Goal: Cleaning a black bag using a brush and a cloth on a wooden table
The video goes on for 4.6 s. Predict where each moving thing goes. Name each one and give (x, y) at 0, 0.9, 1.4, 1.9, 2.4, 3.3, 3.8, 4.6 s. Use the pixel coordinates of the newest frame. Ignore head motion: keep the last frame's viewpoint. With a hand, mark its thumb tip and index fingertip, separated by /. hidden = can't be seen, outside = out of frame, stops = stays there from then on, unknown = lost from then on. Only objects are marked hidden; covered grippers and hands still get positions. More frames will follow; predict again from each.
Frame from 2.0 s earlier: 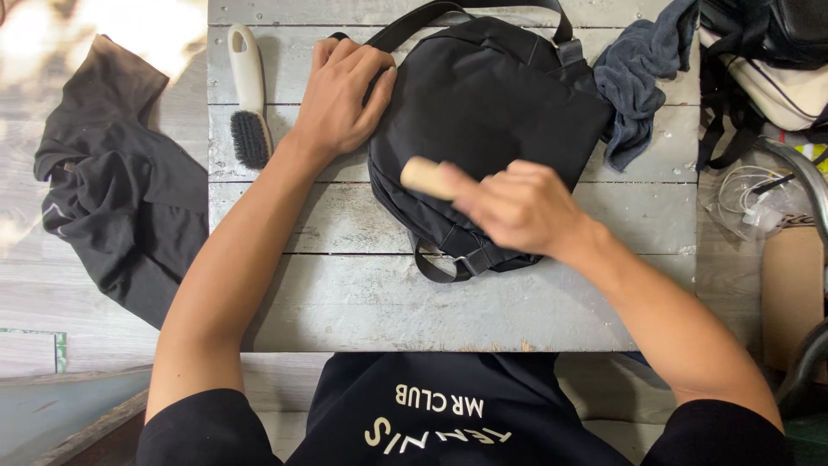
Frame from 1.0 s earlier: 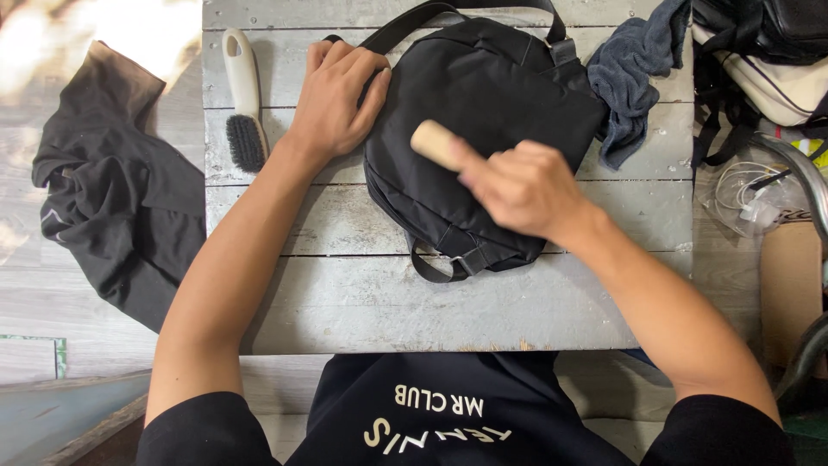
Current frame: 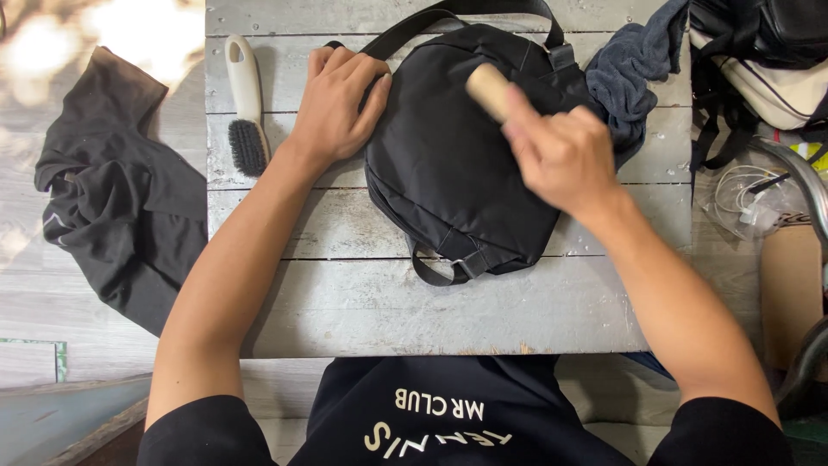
wooden-handled brush: (499, 100) (476, 132) (476, 126) (455, 158) (438, 186) (454, 140) (449, 146) (501, 68)
right hand: (508, 128)/(493, 94) (490, 150)/(478, 121) (495, 146)/(483, 112) (477, 172)/(457, 147) (460, 196)/(440, 175) (471, 162)/(459, 133) (472, 165)/(455, 138) (515, 93)/(510, 61)

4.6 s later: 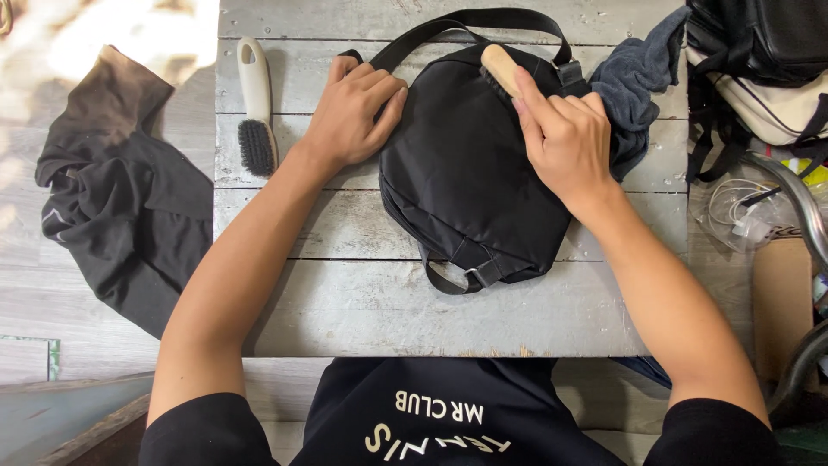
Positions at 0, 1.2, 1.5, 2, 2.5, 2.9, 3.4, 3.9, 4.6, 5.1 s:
wooden-handled brush: (508, 78) (464, 112) (429, 179) (435, 155) (451, 122) (436, 143) (460, 136) (477, 113) (464, 126) (456, 139)
right hand: (521, 102)/(517, 71) (485, 132)/(471, 102) (451, 190)/(432, 169) (453, 171)/(438, 145) (479, 137)/(456, 110) (460, 150)/(433, 132) (486, 142)/(454, 123) (499, 130)/(482, 99) (480, 153)/(464, 124) (475, 164)/(458, 135)

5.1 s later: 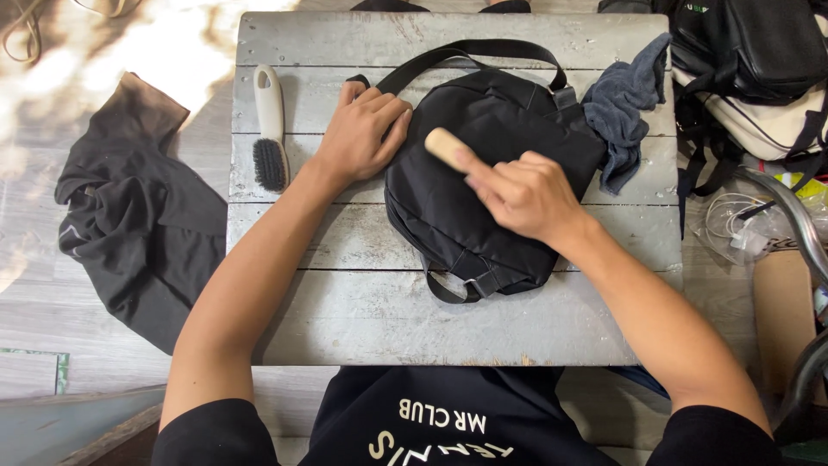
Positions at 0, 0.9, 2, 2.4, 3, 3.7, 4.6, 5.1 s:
wooden-handled brush: (457, 155) (454, 157) (443, 179) (460, 152) (430, 216) (462, 98) (440, 155) (450, 208)
right hand: (474, 178)/(458, 151) (472, 180)/(456, 154) (465, 195)/(447, 171) (474, 174)/(463, 138) (450, 226)/(428, 210) (481, 123)/(467, 91) (460, 175)/(443, 147) (473, 216)/(448, 201)

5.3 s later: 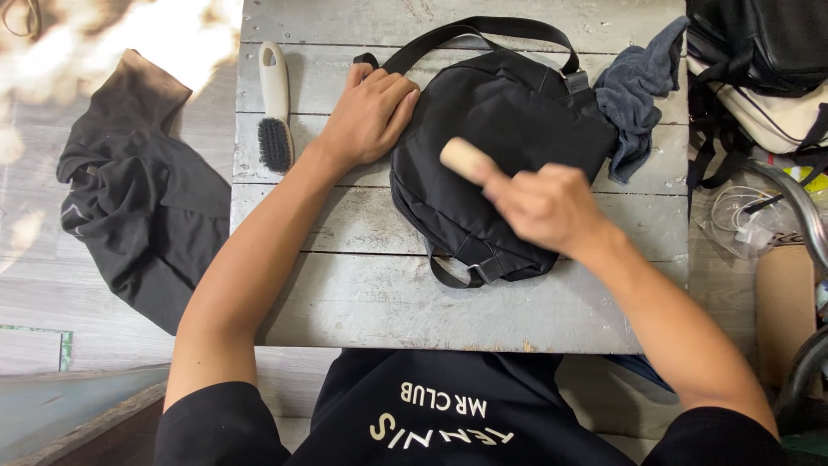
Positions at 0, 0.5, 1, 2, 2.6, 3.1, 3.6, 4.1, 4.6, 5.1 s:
wooden-handled brush: (475, 166) (460, 202) (486, 168) (514, 133) (518, 137) (486, 181) (484, 206) (506, 213) (532, 197) (557, 180)
black nylon bag with strap: (497, 159) (497, 159) (498, 159) (499, 160) (488, 148) stops
left hand: (414, 95)/(410, 104) (417, 95)/(412, 103) (417, 95)/(412, 103) (416, 93)/(407, 109) (400, 71)/(398, 79) (409, 79)/(405, 83) (410, 81)/(408, 79) (410, 81)/(408, 79) (410, 82)/(408, 79) (420, 86)/(409, 81)
right hand: (490, 186)/(474, 163) (481, 214)/(463, 198) (508, 180)/(485, 161) (529, 157)/(517, 131) (532, 161)/(519, 134) (504, 198)/(483, 184) (507, 219)/(481, 203) (531, 232)/(490, 210) (562, 215)/(530, 190) (585, 200)/(557, 178)

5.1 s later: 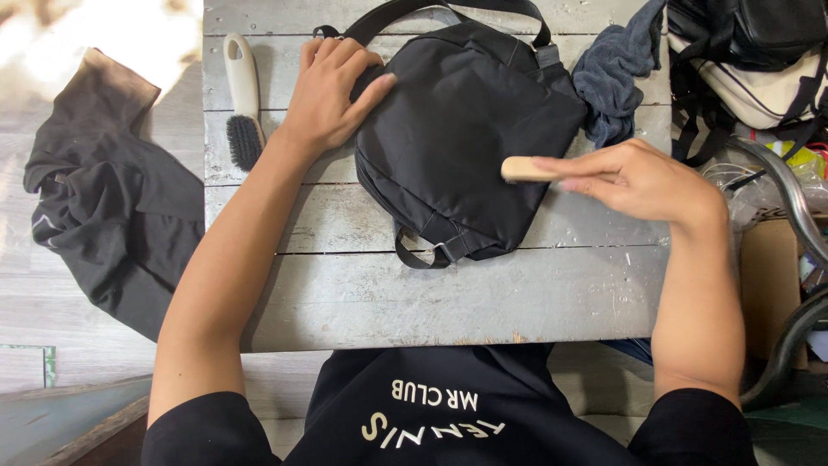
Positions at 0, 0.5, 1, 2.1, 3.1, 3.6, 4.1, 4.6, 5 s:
wooden-handled brush: (540, 170) (543, 203) (536, 125) (496, 88) (408, 117) (413, 106) (451, 88) (470, 124) (498, 91)
left hand: (393, 79)/(381, 72) (400, 90)/(380, 70) (397, 89)/(380, 73) (393, 91)/(380, 70) (364, 70)/(371, 72) (364, 68)/(371, 69) stops
right hand: (569, 189)/(539, 168) (572, 218)/(535, 194) (555, 150)/(534, 120) (508, 113)/(489, 75) (431, 137)/(401, 112) (440, 113)/(396, 95) (471, 108)/(454, 78) (485, 139)/(461, 113) (511, 118)/(498, 83)

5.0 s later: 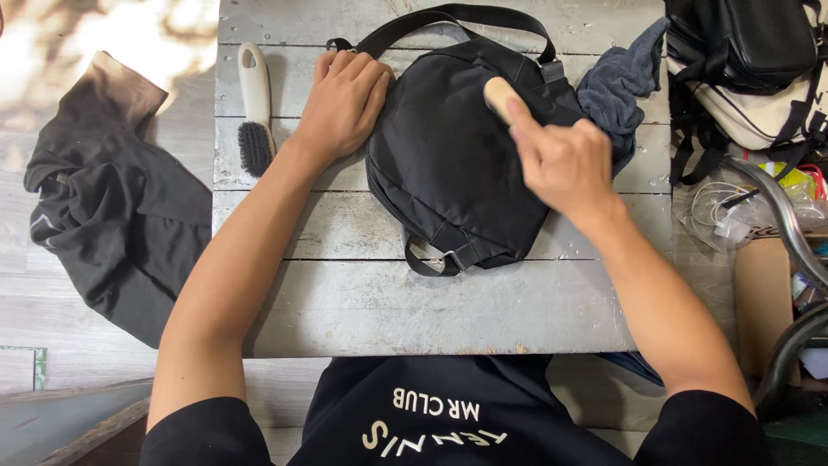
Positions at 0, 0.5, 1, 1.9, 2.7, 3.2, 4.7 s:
wooden-handled brush: (508, 105) (505, 118) (476, 116) (472, 166) (328, 166) (354, 189) (354, 189)
blue-gray cloth: (616, 89) (616, 89) (616, 89) (616, 89) (613, 86) (578, 79) (479, 166)
left hand: (386, 77)/(385, 85) (386, 77)/(387, 85) (386, 77)/(387, 84) (475, 206)/(475, 145) (334, 148)/(313, 162) (405, 80)/(388, 60) (418, 104)/(414, 59)
right hand: (520, 132)/(510, 98) (522, 139)/(503, 104) (485, 136)/(470, 99) (473, 177)/(459, 166) (607, 84)/(632, 42) (590, 92)/(594, 57) (477, 226)/(433, 219)

